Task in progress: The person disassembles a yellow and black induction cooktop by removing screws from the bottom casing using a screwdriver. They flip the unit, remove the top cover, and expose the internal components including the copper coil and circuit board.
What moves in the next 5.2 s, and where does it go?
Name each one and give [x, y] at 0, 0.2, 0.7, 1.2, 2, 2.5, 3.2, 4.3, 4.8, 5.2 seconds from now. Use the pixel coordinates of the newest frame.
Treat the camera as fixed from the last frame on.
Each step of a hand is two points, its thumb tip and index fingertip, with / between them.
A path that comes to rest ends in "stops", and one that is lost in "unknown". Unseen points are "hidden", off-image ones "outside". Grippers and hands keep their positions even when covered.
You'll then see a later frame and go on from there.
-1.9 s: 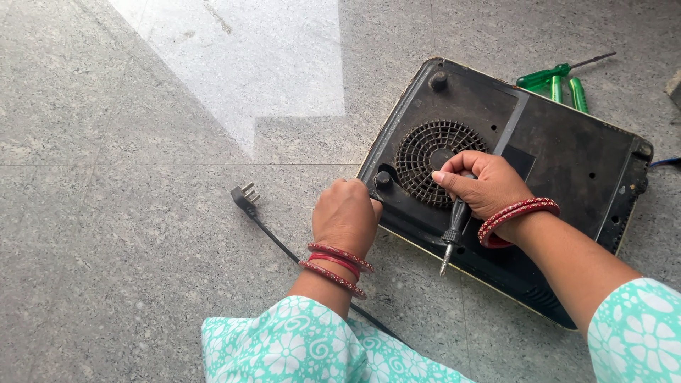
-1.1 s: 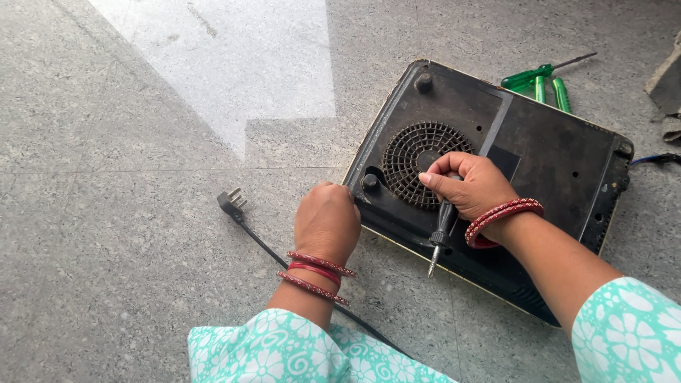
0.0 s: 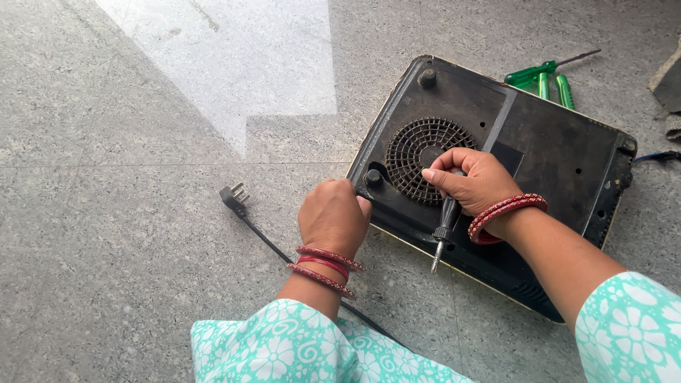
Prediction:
black and yellow induction cooktop: [493, 183] [493, 183] [493, 182] [492, 181] [492, 180] [491, 180] [493, 182] [493, 182] [480, 175] [495, 172]
black-handled screwdriver: [447, 218] [447, 218] [447, 218] [447, 217] [448, 217] [448, 217] [449, 216] [465, 205] [605, 214] [643, 231]
left hand: [356, 200]/[348, 206] [355, 200]/[346, 202] [359, 196]/[348, 201] [356, 201]/[348, 205] [356, 199]/[348, 203] [353, 199]/[347, 198] [349, 184]/[341, 195] [330, 173]/[334, 169] [371, 149]/[360, 142] [373, 121]/[354, 121]
right hand: [423, 174]/[430, 180] [424, 174]/[431, 179] [424, 173]/[431, 179] [425, 172]/[431, 178] [425, 172]/[432, 178] [426, 171]/[432, 177] [427, 170]/[433, 178] [444, 159]/[447, 168] [595, 170]/[618, 189] [609, 179]/[614, 216]

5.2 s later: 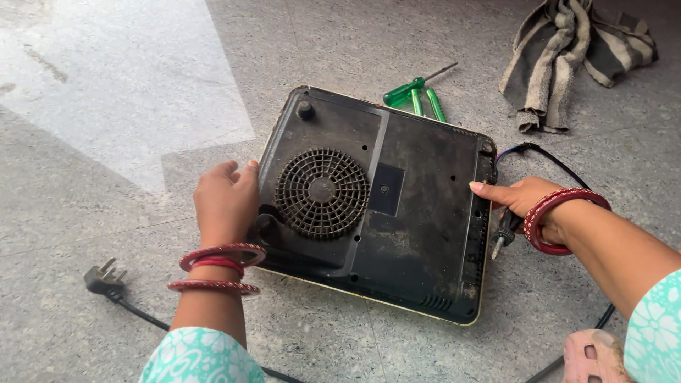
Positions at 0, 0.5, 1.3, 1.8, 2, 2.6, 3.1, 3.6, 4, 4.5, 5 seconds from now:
black and yellow induction cooktop: [375, 199] [377, 204] [427, 219] [421, 218] [424, 216] [425, 229] [426, 221] [396, 205] [379, 207] [381, 213] [382, 217]
black-handled screwdriver: [508, 227] [510, 221] [539, 182] [539, 182] [534, 183] [528, 187] [508, 155] [360, 157] [307, 180] [304, 182] [284, 180]
left hand: [251, 163]/[234, 164] [264, 159]/[266, 181] [309, 201]/[338, 220] [289, 187]/[292, 200] [284, 177]/[298, 177] [272, 221]/[295, 227] [278, 218]/[299, 220] [267, 201]/[292, 203] [262, 199]/[285, 204] stops
right hand: [474, 186]/[486, 215] [479, 194]/[499, 212] [506, 164]/[515, 171] [496, 160]/[514, 172] [490, 158]/[508, 170] [474, 159]/[489, 167] [469, 127]/[491, 120] [354, 157]/[372, 151] [304, 195]/[311, 175] [299, 194]/[311, 177] [278, 191]/[292, 176]

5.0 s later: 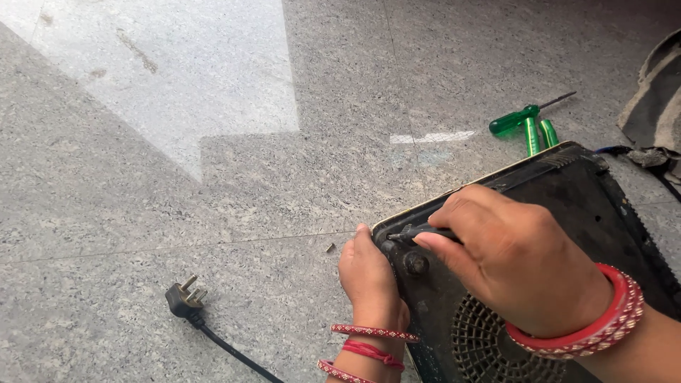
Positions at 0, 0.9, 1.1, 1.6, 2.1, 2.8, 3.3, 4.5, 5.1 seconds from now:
black and yellow induction cooktop: [537, 293] [537, 306] [535, 303] [546, 298] [548, 302] [540, 301] [537, 306] [532, 298] [534, 298]
black-handled screwdriver: [431, 233] hidden hidden [416, 233] [409, 233] [414, 229] [403, 242] [410, 218] [412, 217]
left hand: [358, 226]/[380, 235] [358, 223]/[377, 233] [358, 220]/[379, 225] [361, 215]/[382, 224] [363, 213]/[380, 224] [360, 217]/[381, 228] stops
right hand: [423, 247]/[440, 229] [408, 250]/[418, 240] [403, 264]/[410, 254] [401, 255]/[413, 213] [405, 231]/[422, 211] [417, 211]/[458, 181] [440, 240]/[422, 242] [401, 201]/[424, 189] [434, 216]/[419, 204]

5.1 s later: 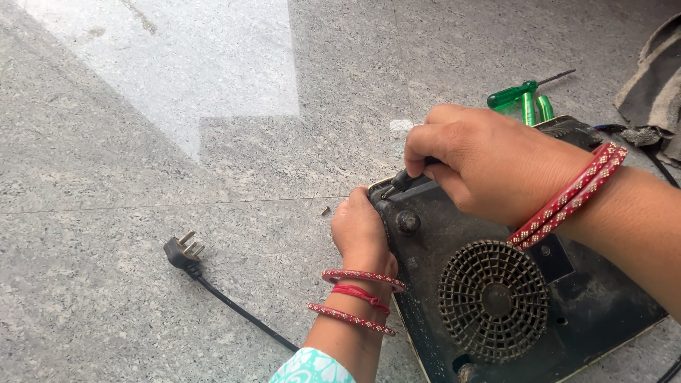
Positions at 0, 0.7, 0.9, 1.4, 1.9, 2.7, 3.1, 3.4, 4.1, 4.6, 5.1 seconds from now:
black-handled screwdriver: [409, 176] [409, 172] [416, 161] [410, 179] [411, 177] [407, 177] [401, 179] [413, 176] [406, 182] [420, 140] [395, 177]
right hand: [430, 174]/[416, 163] [432, 167]/[421, 168] [426, 170]/[405, 136] [415, 166]/[426, 159] [424, 158]/[457, 147] [411, 150]/[455, 141] [423, 173]/[415, 166] [422, 155]/[425, 149] [415, 170]/[424, 162] [424, 128]/[418, 122] [382, 196]/[410, 182]

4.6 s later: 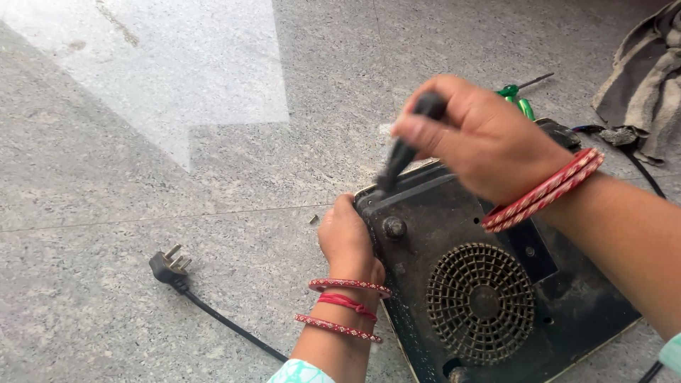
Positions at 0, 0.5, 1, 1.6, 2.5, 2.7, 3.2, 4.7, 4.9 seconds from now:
black-handled screwdriver: [404, 149] [382, 185] [369, 187] [368, 188] [367, 191] [399, 134] [404, 159] [397, 169] [395, 173]
right hand: [407, 137]/[402, 132] [369, 205]/[397, 190] [367, 204]/[389, 193] [367, 203]/[390, 193] [367, 204]/[373, 192] [364, 144]/[405, 166] [366, 155]/[406, 150] [381, 172]/[397, 163] [385, 186]/[390, 166]

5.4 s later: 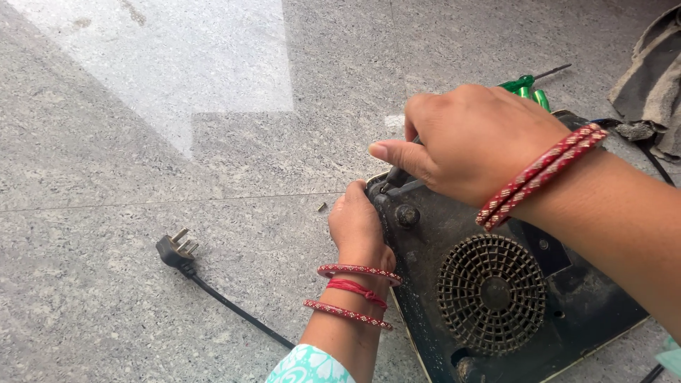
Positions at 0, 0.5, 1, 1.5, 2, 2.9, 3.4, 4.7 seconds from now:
black-handled screwdriver: [399, 173] [404, 159] [408, 159] [409, 164] [450, 139] [411, 227] [417, 235] [415, 214]
small metal screw: [382, 190] [382, 190] [382, 190] [382, 190] [382, 190] hidden hidden [376, 172]
right hand: [393, 152]/[429, 141] [405, 164]/[394, 130] [394, 161]/[408, 148] [412, 136]/[423, 121] [444, 126]/[465, 117] [391, 192]/[400, 187] [385, 194]/[395, 189] [386, 166]/[384, 160]

